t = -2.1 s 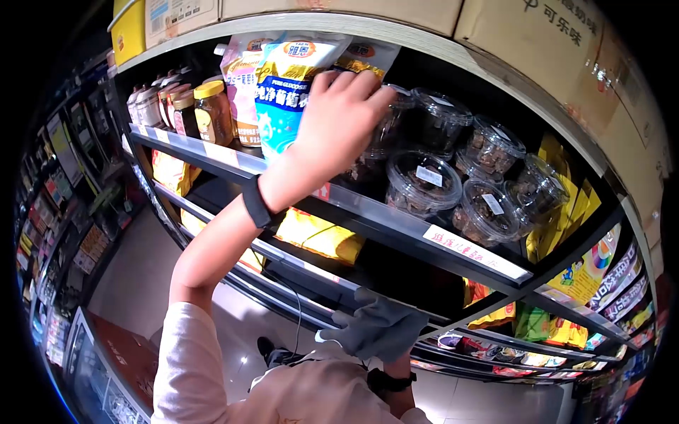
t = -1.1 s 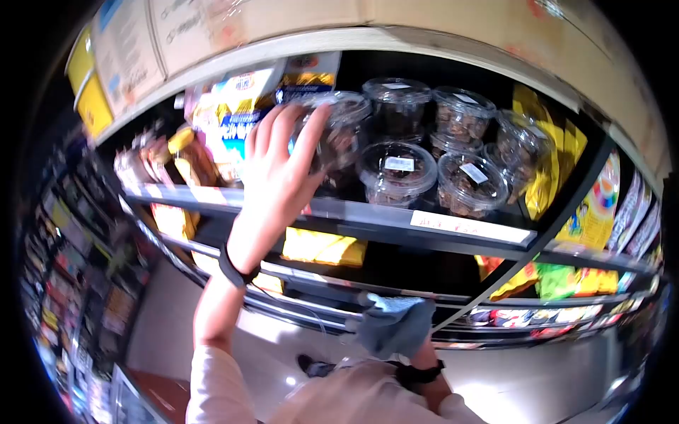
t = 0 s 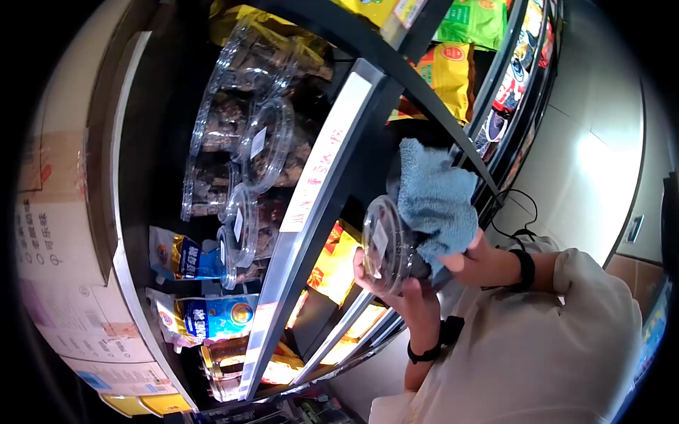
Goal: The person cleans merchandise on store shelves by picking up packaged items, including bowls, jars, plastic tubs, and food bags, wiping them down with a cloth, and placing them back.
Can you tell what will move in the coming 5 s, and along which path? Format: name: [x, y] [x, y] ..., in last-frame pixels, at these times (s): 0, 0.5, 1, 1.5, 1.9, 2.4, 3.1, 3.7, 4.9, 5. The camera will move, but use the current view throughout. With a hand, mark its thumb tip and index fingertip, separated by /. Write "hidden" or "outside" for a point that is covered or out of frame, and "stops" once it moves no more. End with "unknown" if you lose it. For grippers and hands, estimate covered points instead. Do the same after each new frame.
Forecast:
blue cleaning cloth: [437, 199] [427, 208] [425, 233] [419, 223] [428, 245] [439, 208] [439, 226] [462, 207] [647, 224] [657, 212]
clear lidded plastic tub: [395, 246] [403, 267] [406, 269] [409, 271] [424, 296] [190, 288] [198, 256] [195, 253] hidden hidden
left hand: [406, 283]/[356, 250] [393, 266]/[390, 239] [377, 270]/[394, 243] [363, 259]/[392, 232] [389, 296]/[420, 281] [175, 315]/[179, 278] [175, 272]/[170, 269] [432, 266]/[426, 243] [640, 251]/[644, 243] [650, 245]/[657, 240]
right hand: [431, 253]/[416, 216] [433, 239]/[415, 219] [420, 270]/[409, 257] [423, 239]/[407, 224] [429, 242]/[412, 246] [448, 181]/[436, 195] [442, 202]/[440, 214] [479, 198]/[457, 209] [639, 239]/[635, 224] [650, 234]/[647, 216]

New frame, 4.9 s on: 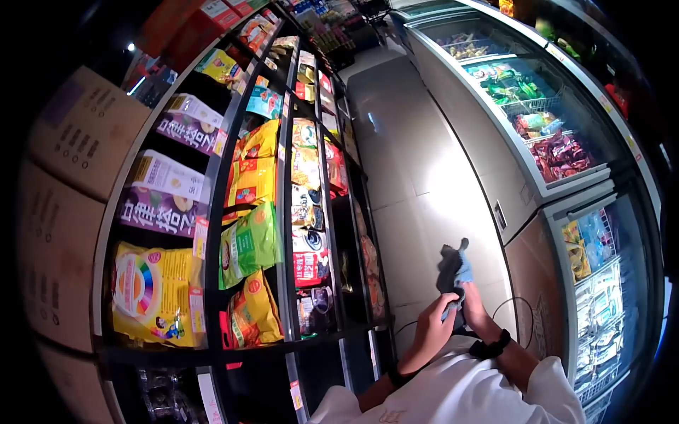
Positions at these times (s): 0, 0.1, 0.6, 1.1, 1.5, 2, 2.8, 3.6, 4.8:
blue cleaning cloth: [454, 271] [454, 256] [454, 193] [410, 119] [389, 67] [407, 45] [389, 48] [382, 50] [392, 55]
yellow oatmeal bag: [221, 69] [221, 69] [221, 69] [221, 69] [221, 69] [222, 66] [218, 77] [260, 42] [381, 43]
left hand: [454, 305]/[453, 297] [460, 291]/[463, 281] [481, 201]/[486, 185] [448, 120]/[452, 106] [374, 62]/[361, 55] [226, 62]/[208, 68] [207, 65]/[207, 71] [258, 33]/[255, 29] [355, 33]/[352, 35]
right hand: [461, 282]/[451, 276] [462, 274]/[451, 266] [458, 207]/[447, 202] [399, 126]/[398, 123] [377, 79]/[374, 78] [391, 50]/[392, 50] [379, 54]/[376, 56] [371, 58]/[369, 61] [378, 52]/[375, 53]

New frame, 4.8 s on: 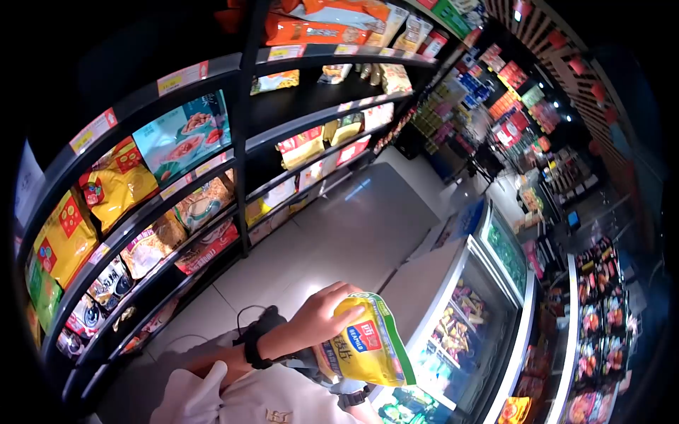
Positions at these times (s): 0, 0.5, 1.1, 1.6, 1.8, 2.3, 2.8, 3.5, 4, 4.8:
blue cleaning cloth: [331, 379] [395, 267] [462, 243] [480, 228] [492, 208] [494, 233] [434, 232] [393, 245] [418, 256] [449, 269]
yellow oatmeal bag: [363, 342] [456, 255] [447, 199] [447, 196] [448, 207] [435, 215] [422, 234] [446, 230] [413, 241] [403, 255]
left hand: [363, 309]/[362, 296] [378, 261]/[377, 247] [454, 226]/[444, 220] [448, 201]/[446, 198] [440, 210]/[443, 212] [431, 220]/[436, 222] [425, 249]/[419, 239] [439, 269]/[437, 248] [407, 271]/[397, 262] [405, 269]/[404, 266]
right hand: [343, 336]/[343, 326] [404, 261]/[403, 256] [452, 228]/[463, 225] [480, 221]/[482, 216] [491, 219]/[490, 213] [510, 234]/[506, 224] [443, 265]/[442, 237] [434, 259]/[415, 249] [439, 253]/[425, 248] [464, 265]/[451, 254]

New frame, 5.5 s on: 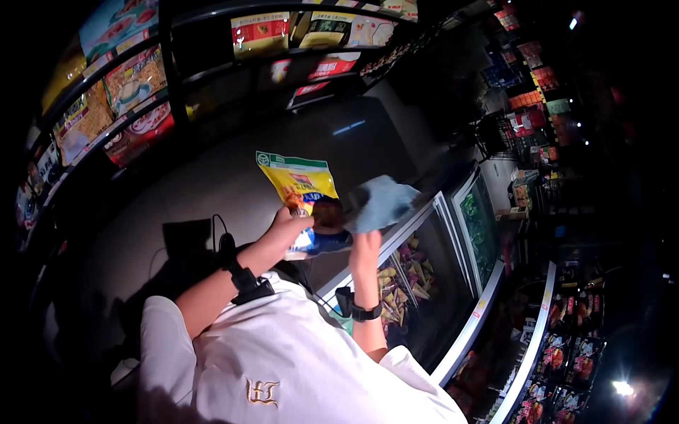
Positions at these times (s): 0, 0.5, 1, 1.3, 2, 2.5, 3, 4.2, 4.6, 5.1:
blue cleaning cloth: [382, 204] [338, 187] hidden hidden hidden [258, 180] [273, 168] [411, 147] [432, 112] [446, 89]
yellow oatmeal bag: [306, 201] [299, 159] hidden hidden hidden hidden hidden hidden hidden hidden
left hand: [315, 215]/[313, 204] [309, 216]/[296, 202] [162, 22]/[161, 7] unknown
right hand: [359, 226]/[356, 211] [323, 211]/[325, 190] unknown

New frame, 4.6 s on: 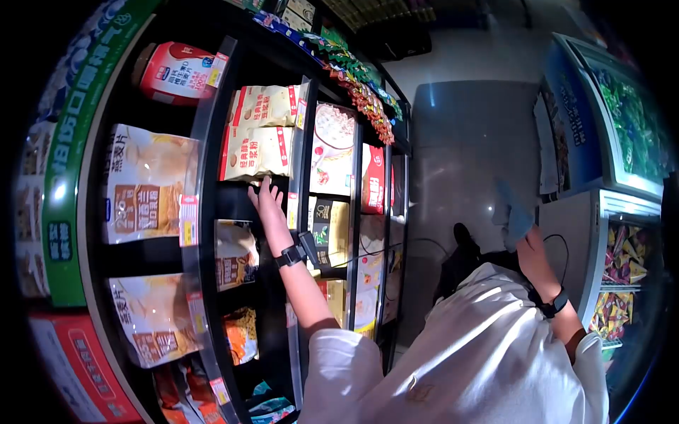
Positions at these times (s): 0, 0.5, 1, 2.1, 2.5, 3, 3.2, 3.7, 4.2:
blue cleaning cloth: [513, 215] [480, 143] [461, 153] [499, 181] [463, 144] [490, 123] [499, 108] [499, 94] [513, 61]
cream and red soy milk powder bag: [258, 152] [257, 152] [267, 146] [432, 184] [446, 149] [461, 117] [472, 115] [485, 132] [499, 140]
left hand: [268, 179]/[250, 188] [265, 153]/[266, 154] [251, 153]/[265, 144] [430, 196]/[429, 184] [442, 157]/[439, 156] [454, 131]/[447, 132] [453, 133]/[442, 130] [464, 129]/[476, 130] [475, 135]/[477, 142]
right hand: [518, 234]/[510, 223] [490, 166]/[479, 150] [470, 174]/[458, 161] [508, 192]/[505, 188] [473, 173]/[470, 167] [507, 144]/[489, 132] [508, 120]/[490, 117] [513, 110]/[489, 109] [522, 77]/[500, 72]

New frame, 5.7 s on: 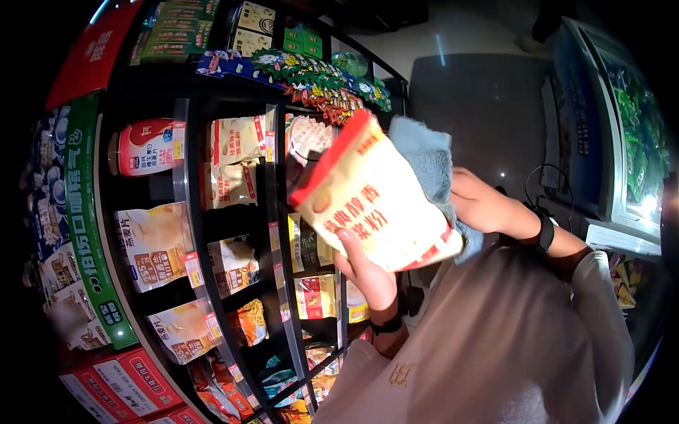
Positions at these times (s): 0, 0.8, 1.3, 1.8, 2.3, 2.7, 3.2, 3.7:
blue cleaning cloth: [428, 164] [420, 197] [418, 186] [451, 198] [439, 199] [412, 208] [395, 222] [423, 218]
cream and red soy milk powder bag: [377, 196] [381, 198] [375, 207] [400, 201] [380, 185] [364, 221] [352, 241] [247, 222]
left hand: [340, 230]/[338, 212] [364, 217]/[379, 204] [398, 222]/[399, 209] [379, 220]/[387, 203] [411, 197]/[417, 191] [402, 223]/[410, 214] [359, 239]/[365, 225] [242, 219]/[249, 208]
right hand: [433, 204]/[412, 193] [437, 230]/[413, 213] [436, 238]/[416, 218] [441, 196]/[424, 178] [448, 249]/[428, 229] [428, 249]/[400, 224] [411, 257]/[392, 252] [431, 238]/[417, 237]

